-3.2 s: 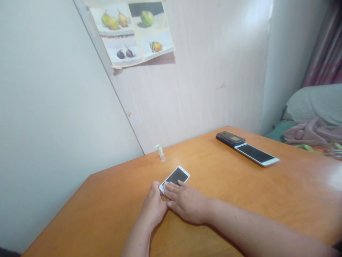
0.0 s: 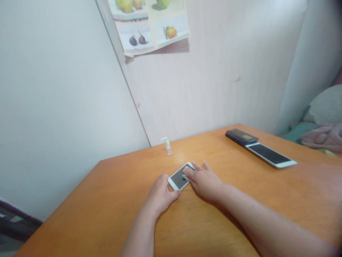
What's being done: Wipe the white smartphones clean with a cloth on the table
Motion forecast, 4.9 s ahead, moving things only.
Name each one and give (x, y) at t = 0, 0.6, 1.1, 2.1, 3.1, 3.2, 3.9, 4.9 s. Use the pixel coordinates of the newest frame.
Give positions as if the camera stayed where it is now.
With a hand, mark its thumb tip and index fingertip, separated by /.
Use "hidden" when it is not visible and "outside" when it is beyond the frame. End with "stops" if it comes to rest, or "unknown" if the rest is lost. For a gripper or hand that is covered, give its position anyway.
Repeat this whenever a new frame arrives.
white smartphone: (182, 176) (183, 178) (181, 178) (188, 174) (191, 171) (192, 171) (188, 174) (192, 171)
small grey-white cloth: (185, 176) (179, 183) (187, 171) (197, 159) (180, 178) (180, 178) (187, 166) (178, 178)
left hand: (178, 191)/(172, 186) (177, 191)/(172, 189) (179, 192)/(172, 188) (176, 184)/(179, 179) (181, 182)/(182, 184) stops
right hand: (188, 180)/(183, 178) (183, 193)/(175, 185) (188, 183)/(183, 174) (199, 158)/(197, 157) (183, 174)/(182, 179) (183, 173)/(182, 179) (188, 165)/(189, 171) (181, 175)/(180, 179)

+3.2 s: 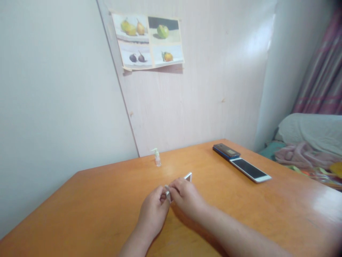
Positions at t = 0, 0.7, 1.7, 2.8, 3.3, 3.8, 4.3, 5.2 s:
white smartphone: (181, 185) (176, 189) (181, 184) (177, 186) (177, 186) (177, 186) (176, 187) (175, 190)
small grey-white cloth: (168, 193) (176, 179) (167, 193) (189, 180) (190, 184) (188, 173) (174, 177) (181, 182)
left hand: (169, 197)/(169, 200) (169, 198)/(169, 200) (171, 197)/(171, 199) (169, 197)/(168, 198) (169, 197)/(168, 199) (169, 197)/(169, 198) (169, 198)/(169, 200) (173, 197)/(171, 191)
right hand: (171, 188)/(170, 193) (177, 179)/(178, 185) (170, 189)/(168, 194) (191, 178)/(190, 183) (189, 178)/(191, 183) (190, 170)/(187, 175) (177, 180)/(176, 185) (181, 177)/(182, 178)

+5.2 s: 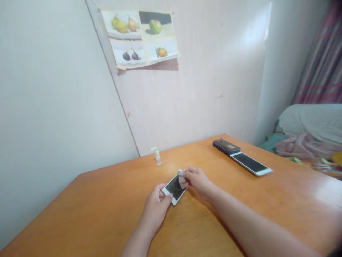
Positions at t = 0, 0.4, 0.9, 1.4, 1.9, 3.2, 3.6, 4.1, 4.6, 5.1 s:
small grey-white cloth: (182, 179) (183, 179) (185, 182) (184, 182) (180, 182) hidden (170, 190) (181, 186) (183, 184) (188, 182)
left hand: (174, 195)/(172, 189) (176, 204)/(173, 193) (177, 206)/(172, 199) (179, 207)/(170, 192) (177, 205)/(170, 194) (177, 204)/(167, 185) (176, 204)/(167, 185) (176, 206)/(169, 190) (176, 205)/(171, 194) (175, 204)/(172, 195)
right hand: (182, 175)/(183, 176) (184, 176)/(183, 174) (190, 180)/(185, 181) (188, 193)/(182, 181) (184, 193)/(178, 184) (179, 190)/(174, 183) (176, 199)/(169, 191) (187, 194)/(177, 189) (188, 191)/(185, 192) (192, 183)/(189, 186)

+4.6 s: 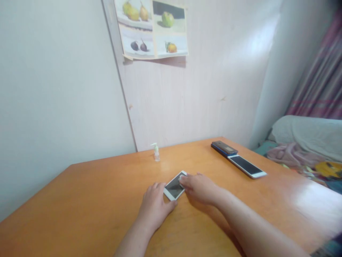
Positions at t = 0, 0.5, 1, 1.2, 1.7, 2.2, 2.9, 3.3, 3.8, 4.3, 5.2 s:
white smartphone: (177, 186) (177, 185) (179, 179) (177, 178) (178, 179) (179, 179) (180, 184) (176, 186) stops
small grey-white cloth: (182, 181) (187, 179) (189, 166) (187, 167) (187, 165) (189, 165) (191, 166) (185, 176) (173, 188) (167, 191) (164, 194)
left hand: (174, 201)/(169, 190) (173, 200)/(170, 191) (172, 188)/(171, 197) (172, 187)/(170, 198) (171, 189)/(172, 195) (171, 189)/(172, 194) (171, 185)/(171, 196) (170, 187)/(170, 188) (175, 205)/(168, 197) (171, 204)/(167, 193) (171, 206)/(163, 181)
right hand: (186, 188)/(183, 189) (190, 181)/(187, 183) (191, 166)/(188, 167) (188, 168)/(185, 169) (188, 166)/(185, 170) (188, 165)/(185, 171) (193, 163)/(190, 166) (186, 172)/(184, 172) (176, 188)/(175, 191) (172, 194)/(170, 199) (170, 197)/(163, 198)

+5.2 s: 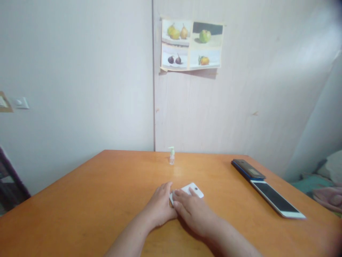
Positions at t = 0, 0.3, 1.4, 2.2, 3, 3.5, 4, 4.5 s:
small grey-white cloth: (173, 198) (183, 199) (182, 200) (173, 202) (179, 193) (178, 191) (172, 198) (188, 197)
left hand: (177, 212)/(173, 185) (178, 212)/(173, 186) (178, 213)/(176, 201) (176, 211)/(174, 191) (175, 210)/(173, 186) (176, 210)/(175, 190) (175, 211)/(174, 196) (178, 212)/(175, 201)
right hand: (178, 203)/(171, 202) (183, 198)/(179, 194) (183, 213)/(183, 212) (177, 213)/(172, 209) (180, 202)/(176, 193) (178, 204)/(175, 194) (176, 212)/(171, 204) (189, 209)/(186, 207)

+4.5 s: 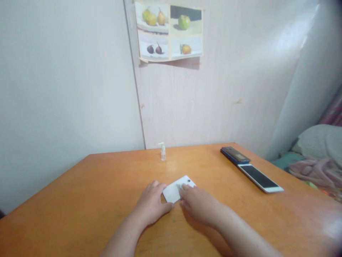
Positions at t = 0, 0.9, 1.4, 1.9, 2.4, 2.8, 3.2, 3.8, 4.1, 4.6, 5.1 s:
small grey-white cloth: (181, 189) (187, 185) (174, 193) (175, 192) (177, 191) (171, 193) (173, 186) (170, 186) (179, 182) (173, 189) (186, 180)
left hand: (172, 206)/(169, 195) (169, 205)/(169, 197) (169, 205)/(168, 199) (169, 205)/(169, 198) (170, 205)/(169, 198) (170, 205)/(169, 198) (170, 204)/(169, 191) (170, 204)/(165, 178) (170, 204)/(167, 181) (170, 203)/(169, 194) (170, 203)/(168, 196)
right hand: (182, 200)/(180, 199) (192, 185)/(190, 185) (179, 197)/(179, 201) unknown

